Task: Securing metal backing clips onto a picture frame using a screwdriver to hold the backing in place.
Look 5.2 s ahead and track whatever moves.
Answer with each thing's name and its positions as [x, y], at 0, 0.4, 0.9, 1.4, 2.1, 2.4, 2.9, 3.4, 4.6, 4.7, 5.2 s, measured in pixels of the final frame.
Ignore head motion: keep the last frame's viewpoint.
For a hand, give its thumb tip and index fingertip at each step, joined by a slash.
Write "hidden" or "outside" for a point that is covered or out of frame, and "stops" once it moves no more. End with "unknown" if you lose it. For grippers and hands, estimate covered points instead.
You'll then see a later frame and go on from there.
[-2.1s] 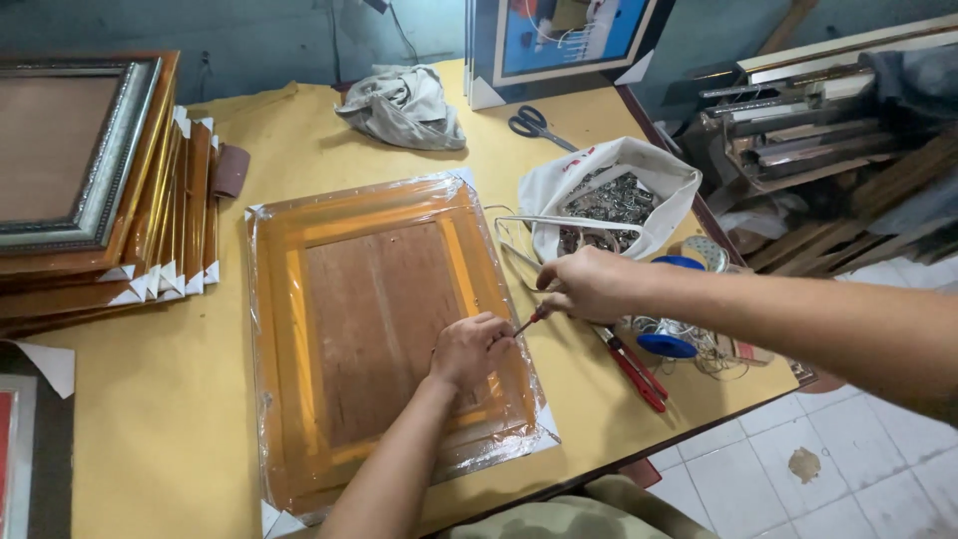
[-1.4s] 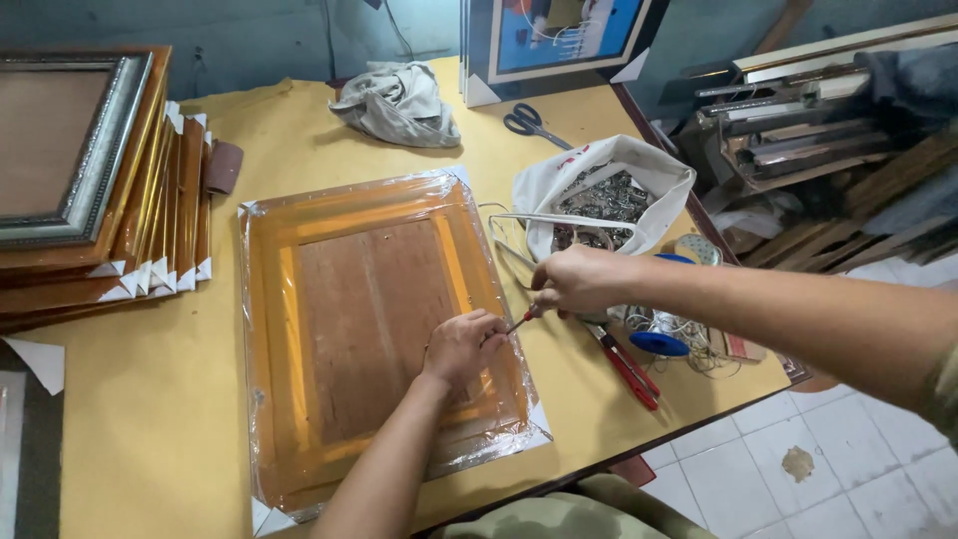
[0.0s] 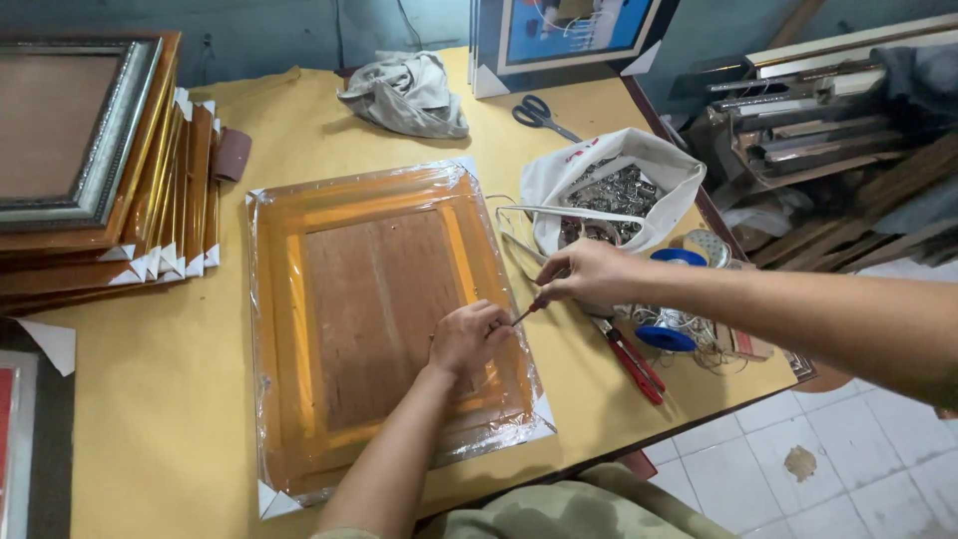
screwdriver with clear handle and red collar: [536, 304] [535, 309] [540, 309] [537, 302] [535, 304] [538, 312] [533, 306] [577, 321] [544, 295] [543, 296] [539, 302]
left hand: [511, 330]/[505, 327] [509, 331]/[502, 329] [504, 337]/[504, 332] [510, 330]/[501, 331] [509, 331]/[502, 327] [509, 332]/[503, 327] [507, 333]/[502, 328] [493, 329]/[509, 306] [409, 330]/[414, 339] [427, 326]/[425, 339] [428, 362]/[429, 348]
right hand: [545, 292]/[540, 289] [560, 299]/[541, 314] [573, 306]/[549, 295] [542, 291]/[535, 290] [540, 297]/[525, 302] [545, 319]/[552, 297] [539, 293]/[525, 292] [610, 327]/[595, 318] [559, 344]/[541, 312] [558, 344]/[540, 313] [548, 343]/[531, 323]

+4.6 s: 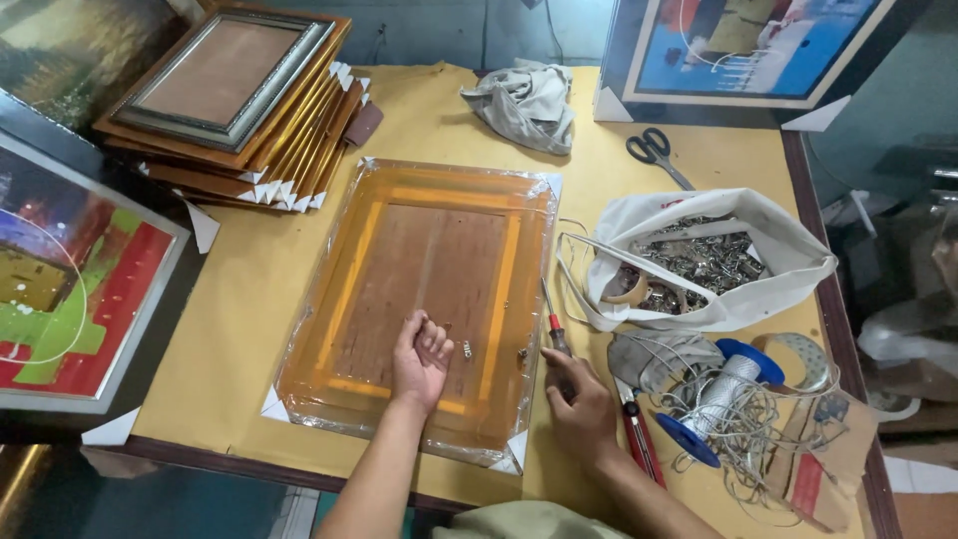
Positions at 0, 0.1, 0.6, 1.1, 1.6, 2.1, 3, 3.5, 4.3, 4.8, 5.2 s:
screwdriver with clear handle and red collar: [557, 331] [556, 331] [554, 333] [555, 333] [554, 335] [559, 333] [569, 332] [575, 330] [523, 364] [494, 316] [492, 319]
left hand: [420, 313]/[420, 323] [434, 315]/[428, 326] [425, 348]/[431, 336] [431, 356]/[432, 341] [448, 370]/[448, 340] [376, 326]/[383, 327] [364, 399]/[370, 372] [404, 404]/[376, 367] [402, 374]/[392, 352] stops
right hand: [552, 386]/[546, 346] [552, 386]/[546, 347] [540, 380]/[533, 354] [537, 384]/[527, 357] [535, 381]/[523, 356] [534, 382]/[530, 354] [552, 370]/[562, 335] [578, 358]/[577, 331] [516, 408]/[525, 366] [478, 367]/[482, 327] [491, 371]/[485, 361]

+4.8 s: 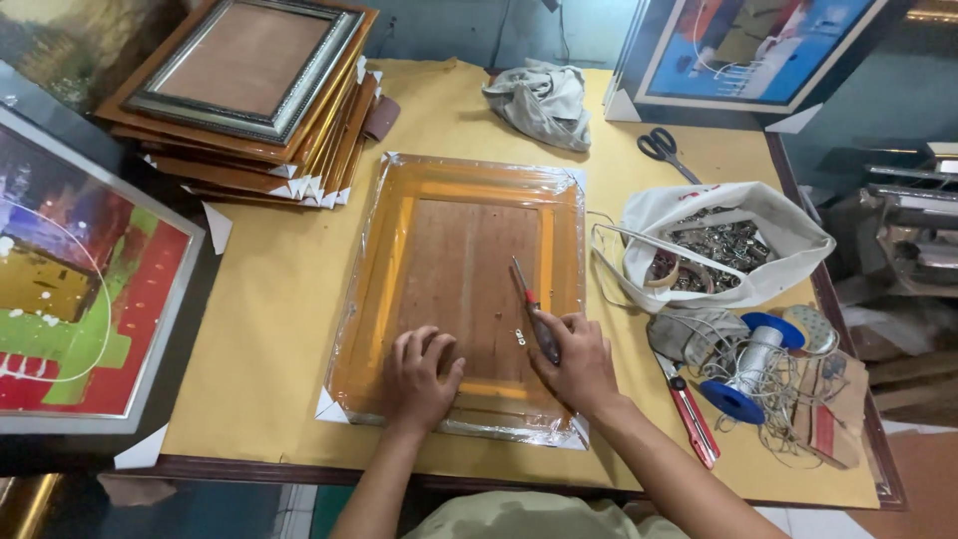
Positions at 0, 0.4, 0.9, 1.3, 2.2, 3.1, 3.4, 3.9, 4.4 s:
small metal screw: hidden hidden hidden hidden hidden hidden [776, 238] [660, 259] [516, 361]
left hand: [459, 364]/[451, 344] [459, 362]/[454, 344] [458, 352]/[441, 315] [476, 336]/[442, 311] [464, 336]/[441, 311] [474, 334]/[447, 308] [474, 331]/[447, 307] [485, 352]/[451, 314] [517, 369]/[515, 369]
right hand: [535, 355]/[537, 316] [558, 356]/[550, 348] [721, 276]/[711, 259] [720, 295]/[696, 297] [715, 275]/[707, 262] [762, 261]/[754, 260] [773, 241]/[775, 235] [660, 269]/[657, 257] [518, 367]/[521, 369]

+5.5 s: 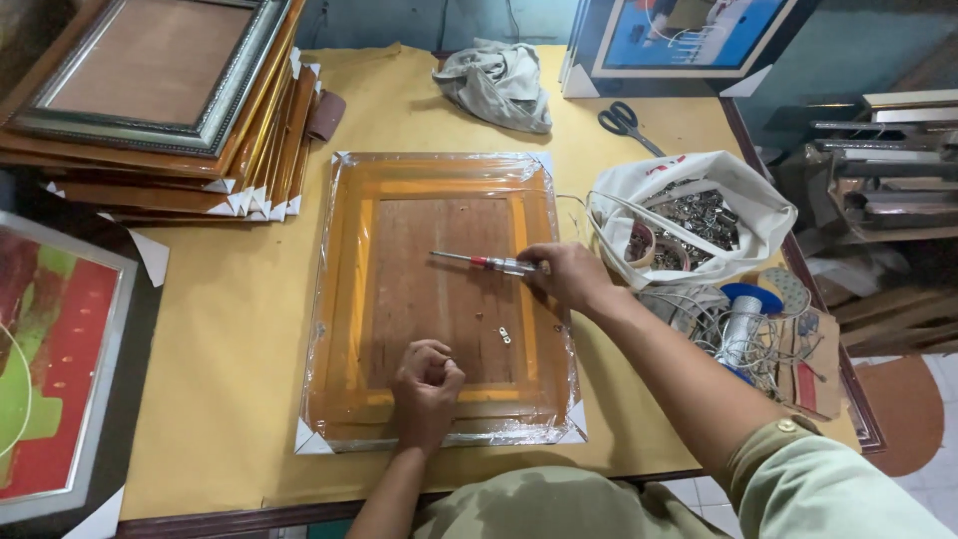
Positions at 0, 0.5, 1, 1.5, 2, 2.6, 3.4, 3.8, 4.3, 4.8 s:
small metal clip: [504, 335] [506, 334] [507, 360] [507, 347] [499, 352] [504, 352] [508, 357] hidden hidden hidden
small metal screw: hidden hidden [373, 380] [495, 352] [492, 353] [499, 356] [507, 356] [508, 352] hidden hidden
left hand: [450, 367]/[450, 375] [413, 349]/[405, 356] [374, 382]/[350, 386] [497, 355]/[495, 348] [496, 360]/[489, 351] [502, 360]/[497, 356] [504, 357]/[504, 362] [502, 352]/[503, 356] [500, 350]/[500, 356] [474, 361]/[475, 362]
right hand: [529, 275]/[520, 264] [507, 339]/[508, 337] [504, 362]/[502, 357] [519, 358]/[509, 344] [510, 364]/[502, 347] [510, 362]/[512, 347] [510, 360]/[522, 364] [547, 324]/[556, 336] [741, 210]/[731, 204] [755, 244]/[723, 241]

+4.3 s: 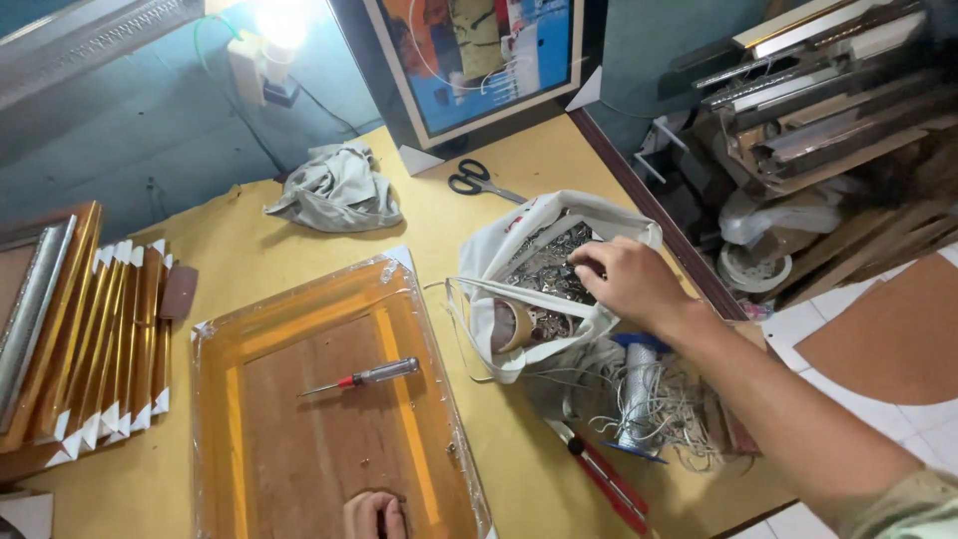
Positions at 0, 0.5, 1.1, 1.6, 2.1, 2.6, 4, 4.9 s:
right hand: [579, 270]/[573, 261] [619, 291]/[592, 293] [620, 275]/[596, 266] [627, 267]/[588, 279] [609, 269]/[571, 282] [569, 334]/[548, 304] [587, 274]/[577, 251] [575, 304]/[553, 288]

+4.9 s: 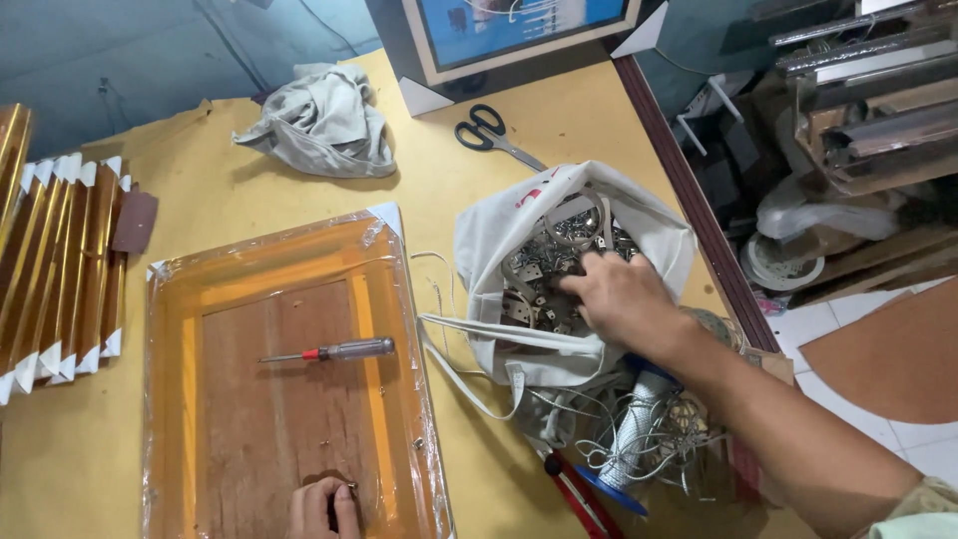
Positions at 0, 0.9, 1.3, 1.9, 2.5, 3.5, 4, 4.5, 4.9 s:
right hand: [578, 310]/[557, 285] [576, 299]/[562, 288] [578, 303]/[535, 289] [597, 294]/[540, 279] [588, 296]/[544, 269] [596, 255]/[586, 250] [597, 276]/[570, 242] [617, 294]/[588, 266] [622, 293]/[630, 291]

